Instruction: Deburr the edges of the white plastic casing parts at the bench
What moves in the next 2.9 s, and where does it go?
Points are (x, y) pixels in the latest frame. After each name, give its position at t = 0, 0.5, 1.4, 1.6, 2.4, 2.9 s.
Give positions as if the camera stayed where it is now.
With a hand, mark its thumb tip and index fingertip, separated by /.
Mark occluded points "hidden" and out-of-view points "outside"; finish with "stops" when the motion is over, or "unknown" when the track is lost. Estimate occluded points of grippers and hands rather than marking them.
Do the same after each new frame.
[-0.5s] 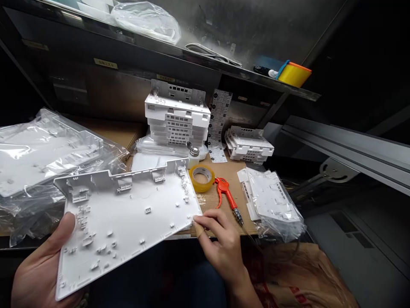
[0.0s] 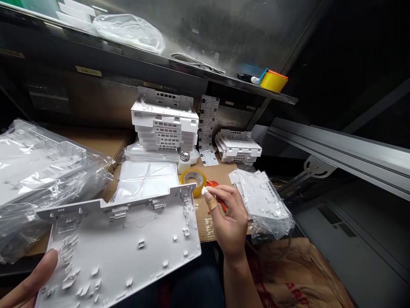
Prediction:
white plastic casing panel: (129, 242) (141, 247) (147, 257) (135, 258) (215, 225) (227, 231)
small white wipe: (205, 192) (213, 184) (193, 174) (189, 183) (192, 184) (194, 185)
clear plastic bag: (146, 180) (146, 180) (146, 180) (146, 180) (146, 180) (148, 199)
right hand: (210, 196)/(207, 189) (213, 187)/(211, 182) (192, 174)/(193, 170) (187, 180)/(194, 179) (238, 215)/(223, 216) (252, 229)/(238, 227)

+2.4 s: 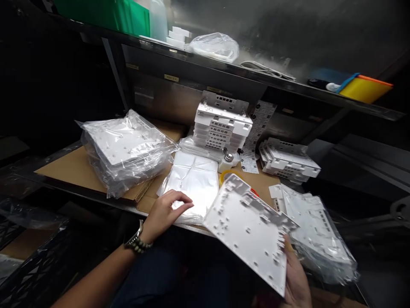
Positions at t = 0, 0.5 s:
white plastic casing panel: (250, 231) (262, 243)
right hand: (280, 231)/(260, 226) (295, 253)/(275, 243)

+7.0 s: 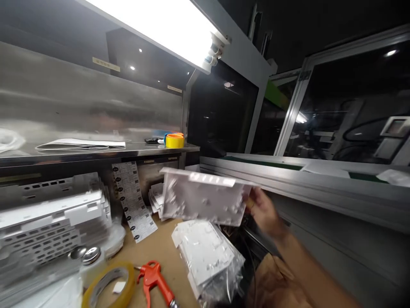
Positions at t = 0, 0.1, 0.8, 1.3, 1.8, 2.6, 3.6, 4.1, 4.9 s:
white plastic casing panel: (204, 197) (140, 272) outside outside outside outside outside outside hidden
right hand: (245, 195)/(240, 185) (209, 262)/(201, 245) outside outside outside outside outside outside (105, 293)/(110, 287)

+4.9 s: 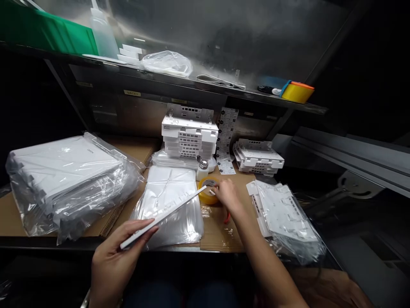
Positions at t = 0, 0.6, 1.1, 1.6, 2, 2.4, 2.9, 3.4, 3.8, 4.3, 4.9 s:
white plastic casing panel: (165, 216) (162, 212) (167, 213) (169, 214) (169, 213) (169, 214) (166, 211) (178, 217) (211, 228) (208, 217) (192, 221)
small white wipe: (212, 189) (206, 161) (204, 162) (175, 209) (170, 214) (170, 214) (219, 174) (227, 193) (265, 221) (257, 209) (223, 243)
left hand: (153, 230)/(149, 221) (155, 229)/(157, 215) (163, 231)/(166, 218) (167, 236)/(170, 219) (166, 234)/(169, 219) (166, 233)/(169, 219) (162, 222)/(161, 215) (157, 231)/(159, 228) (151, 216)/(160, 212) (170, 223)/(192, 213) (170, 219)/(184, 208)
right hand: (213, 187)/(214, 187) (207, 160)/(205, 160) (203, 163)/(203, 162) (180, 206)/(176, 207) (178, 209)/(173, 210) (175, 213)/(170, 213) (218, 172)/(218, 170) (229, 191)/(225, 190) (267, 218)/(262, 215) (262, 206)/(258, 202) (224, 246)/(225, 236)

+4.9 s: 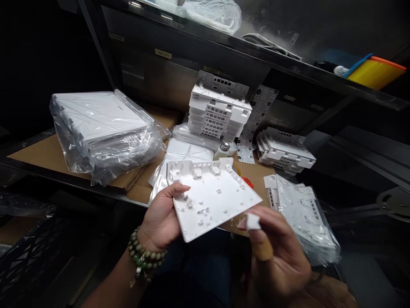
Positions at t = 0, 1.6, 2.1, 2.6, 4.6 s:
white plastic casing panel: (211, 195) (183, 188) (176, 200) hidden (267, 237)
small white wipe: (253, 222) hidden (264, 189) (252, 178) (231, 173)
left hand: (192, 188)/(204, 182) (148, 179)/(157, 180) (151, 196)/(149, 189) unknown
right hand: (253, 224)/(257, 215) (265, 207)/(264, 200) (269, 194)/(267, 187) (263, 183)/(261, 177) (302, 256)/(281, 240)

